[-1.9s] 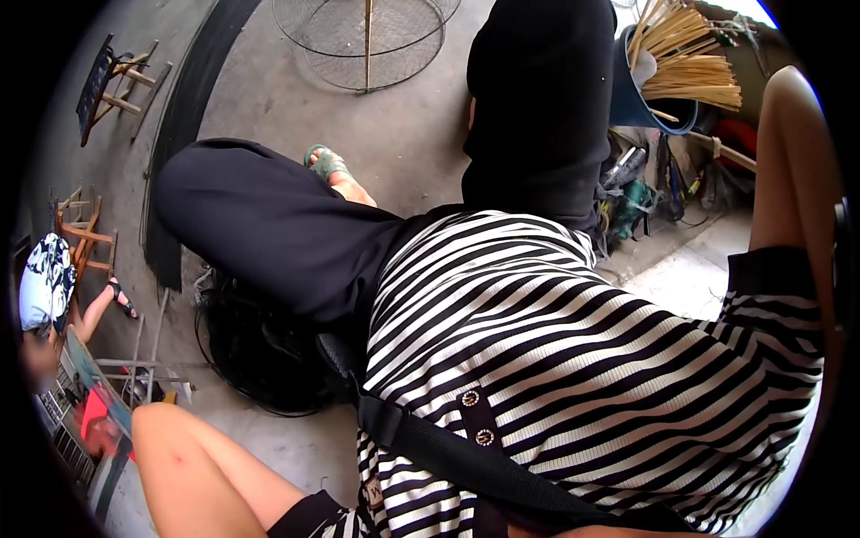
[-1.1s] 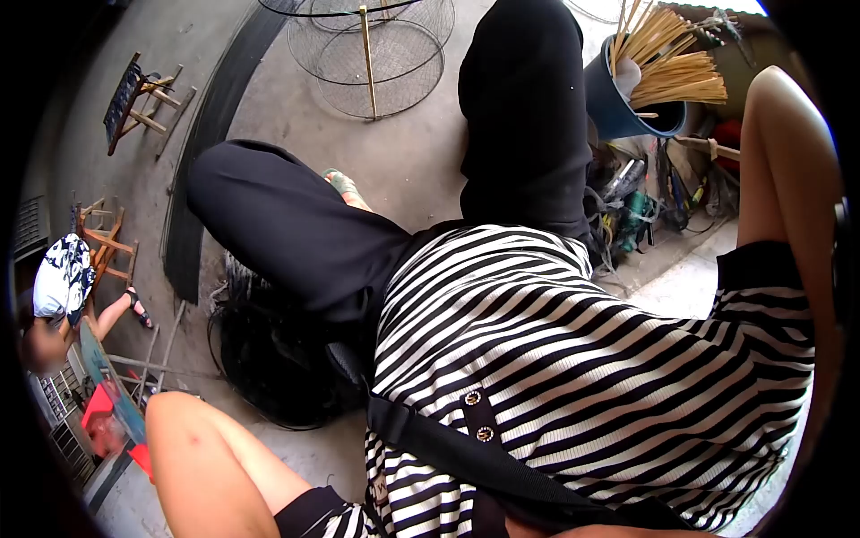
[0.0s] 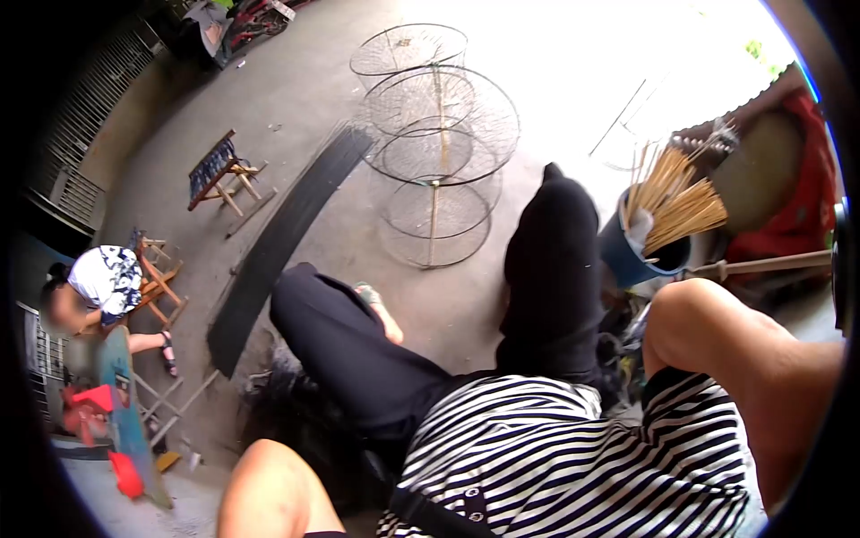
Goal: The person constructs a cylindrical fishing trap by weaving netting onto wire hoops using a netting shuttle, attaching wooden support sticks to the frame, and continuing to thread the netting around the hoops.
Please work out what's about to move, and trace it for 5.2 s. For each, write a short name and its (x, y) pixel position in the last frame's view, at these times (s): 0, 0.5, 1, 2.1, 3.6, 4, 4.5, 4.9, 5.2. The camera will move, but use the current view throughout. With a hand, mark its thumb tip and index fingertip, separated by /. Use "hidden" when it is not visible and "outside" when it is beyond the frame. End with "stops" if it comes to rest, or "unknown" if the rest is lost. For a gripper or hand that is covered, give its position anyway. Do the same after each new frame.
yellow netting shuttle: hidden (631, 102) (600, 100) (544, 86) (471, 234) (429, 260) (403, 241) (403, 241) (423, 203)
cylindrical wire-hoop net trap: (438, 164) (438, 164) (376, 151) (336, 85) stops
cylindrical wire-hoop net trap: (622, 114) (622, 114) (622, 114) (553, 94) (392, 226) (380, 210) stops

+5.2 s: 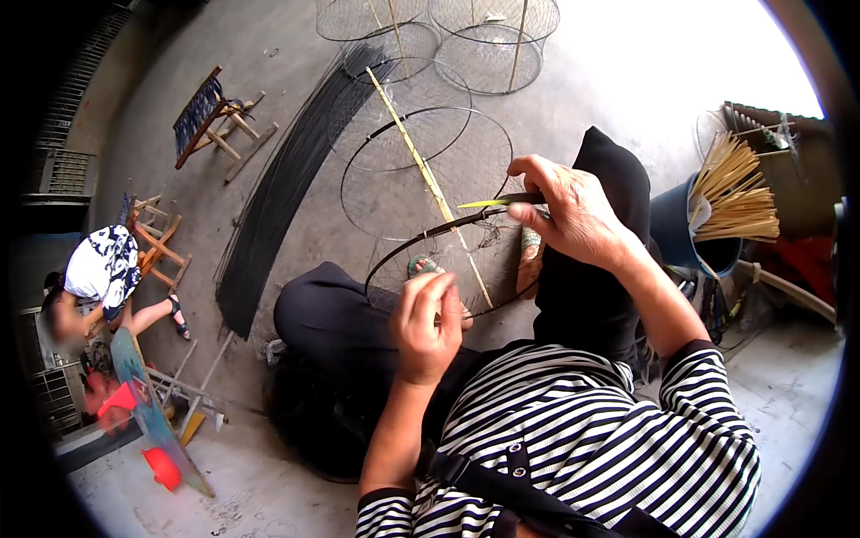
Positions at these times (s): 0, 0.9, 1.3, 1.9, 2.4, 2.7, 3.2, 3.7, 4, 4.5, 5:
yellow netting shuttle: (504, 200) (482, 203) (466, 200) (383, 253) (412, 285) (419, 286) (412, 333) (595, 168) (734, 147) (426, 236) (415, 166)
left hand: (454, 284)/(450, 270) (424, 246)/(438, 212) (421, 251)/(431, 241) (431, 259)/(445, 233) (389, 225)/(393, 217) (365, 208)/(368, 207) (329, 222)/(338, 226) (356, 237)/(359, 248) (329, 225)/(343, 231) (336, 241)/(358, 250) (366, 212)/(381, 224)
right hand: (507, 213)/(516, 181) (507, 203)/(502, 188) (489, 202)/(484, 191) (414, 260)/(405, 241) (424, 274)/(411, 261) (426, 271)/(410, 256) (416, 321)/(396, 308) (615, 188)/(612, 186) (741, 137)/(709, 131) (464, 204)/(449, 183) (438, 173)/(440, 155)

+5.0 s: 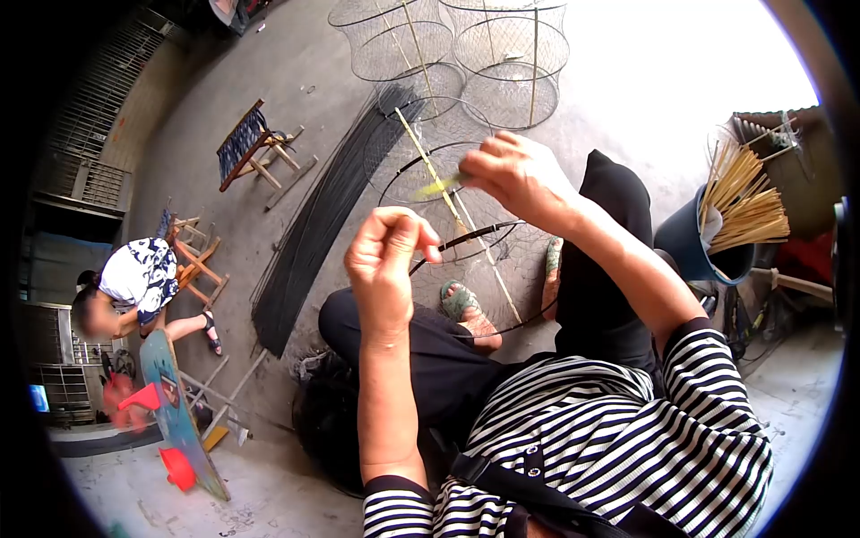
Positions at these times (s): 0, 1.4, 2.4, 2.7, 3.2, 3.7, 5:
yellow netting shuttle: (446, 184) (531, 174) (535, 247) (560, 236) (704, 146) (544, 239) (510, 268)
cylindrical wire-hoop net trap: (451, 211) (472, 249) (463, 204) (470, 204) (467, 212) (467, 216) (456, 224)
left hand: (409, 215)/(420, 224) (536, 364)/(530, 337) (474, 270)/(483, 266) (497, 272)/(508, 273) (493, 280)/(505, 281) (488, 299)/(505, 303) (491, 305)/(505, 315)
right hand: (464, 189)/(466, 175) (531, 181)/(541, 169) (554, 244)/(544, 228) (567, 230)/(558, 219) (681, 153)/(656, 153) (565, 239)/(562, 224) (533, 263)/(527, 252)

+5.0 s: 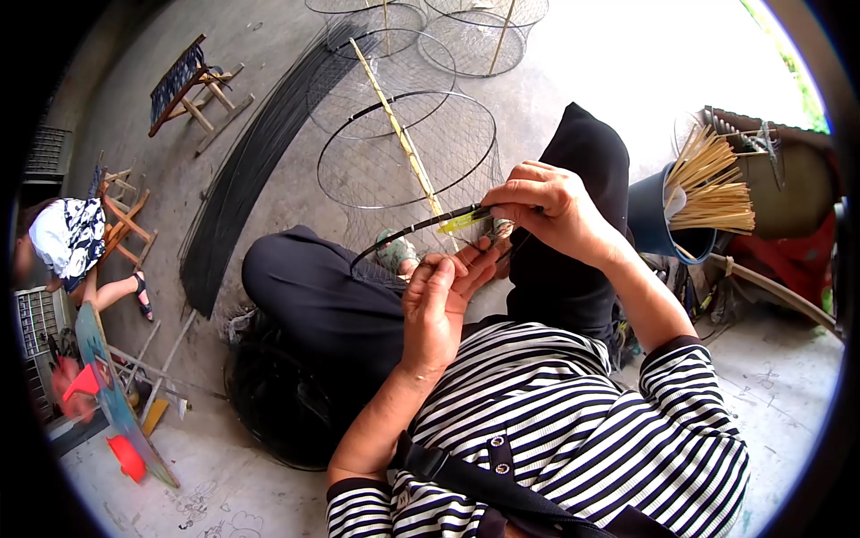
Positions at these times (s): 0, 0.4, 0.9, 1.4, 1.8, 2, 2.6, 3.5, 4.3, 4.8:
yellow netting shuttle: (470, 217) (477, 223) (470, 224) (476, 117) (498, 175) (500, 174) (802, 127) (533, 64) (367, 220) (364, 249)
cylindrical wire-hoop net trap: (407, 159) (405, 159) (403, 161) (402, 162) (400, 160) (402, 161) (405, 160) (475, 193) (445, 178) (462, 166)
left hand: (445, 261)/(462, 273) (445, 260)/(464, 272) (447, 261)/(464, 273) (450, 254)/(465, 264) (445, 257)/(460, 275) (445, 260)/(461, 275) (447, 258)/(465, 269) (519, 372)/(505, 374) (456, 378)/(449, 367) (384, 285)/(331, 261)
right hand: (499, 213)/(492, 199) (504, 219)/(500, 205) (496, 225)/(490, 208) (454, 178)/(446, 158) (532, 172)/(506, 150) (530, 178)/(504, 155) (708, 145)/(699, 92) (518, 73)/(524, 72) (378, 282)/(362, 252) (393, 272)/(367, 228)

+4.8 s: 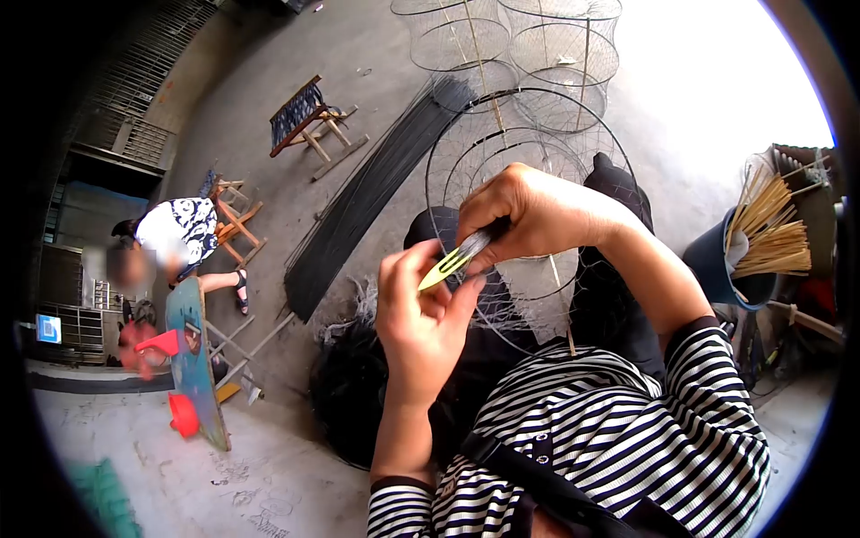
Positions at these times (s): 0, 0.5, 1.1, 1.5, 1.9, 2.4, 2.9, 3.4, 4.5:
yellow netting shuttle: (464, 254) (477, 156) (436, 184) (412, 205) (420, 198) (413, 236) (438, 320) (621, 164) (578, 189)
cylindrical wire-hoop net trap: (524, 208) (526, 220) (525, 238) (520, 249) (519, 256) (526, 250) (587, 224) (548, 229) (574, 238)
left hand: (473, 277)/(443, 257) (386, 279)/(389, 274) (379, 313)/(383, 303) (361, 334)/(375, 327) (376, 338)/(388, 333) (397, 304)/(403, 292) (435, 401)/(428, 381) (360, 390)/(353, 359) (571, 265)/(530, 204)
right hand: (479, 270)/(467, 242) (470, 204)/(468, 188) (417, 267)/(417, 248) (392, 270)/(383, 244) (373, 260)/(388, 267) (374, 268)/(392, 267) (460, 307)/(445, 283) (627, 164)/(627, 165) (536, 229)/(538, 211)

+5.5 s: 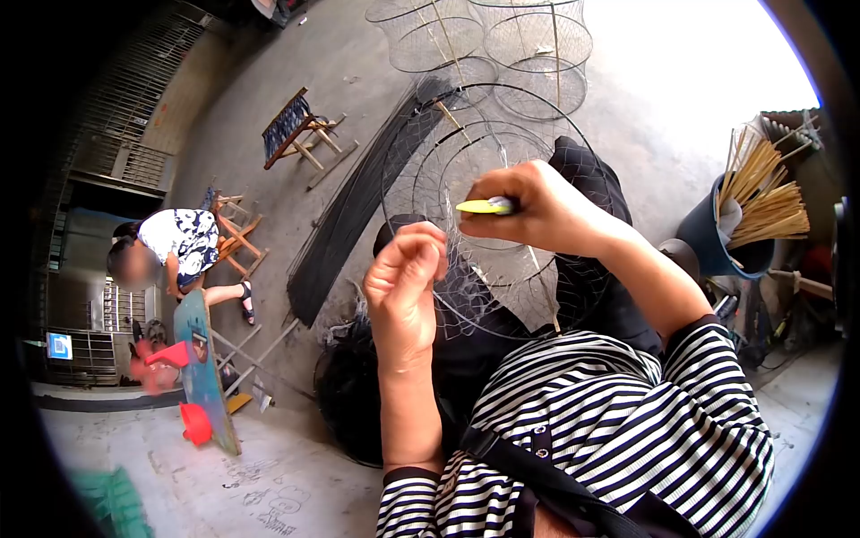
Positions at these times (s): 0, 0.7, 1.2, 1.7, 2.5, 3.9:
yellow netting shuttle: (489, 206) (585, 313) (550, 143) (491, 150) (392, 115) (581, 311)
cylindrical wire-hoop net trap: (490, 208) (481, 202) (467, 202) (463, 202) (457, 194) (476, 194)
left hand: (434, 255)/(440, 257) (513, 340)/(516, 333) (533, 363)/(538, 354) (537, 353)/(538, 348) (504, 292)/(502, 291) (543, 314)/(538, 311)
right hand: (469, 231)/(475, 216) (608, 317)/(586, 299) (567, 157)/(544, 124) (528, 171)/(500, 139) (410, 123)/(408, 104) (647, 336)/(592, 261)

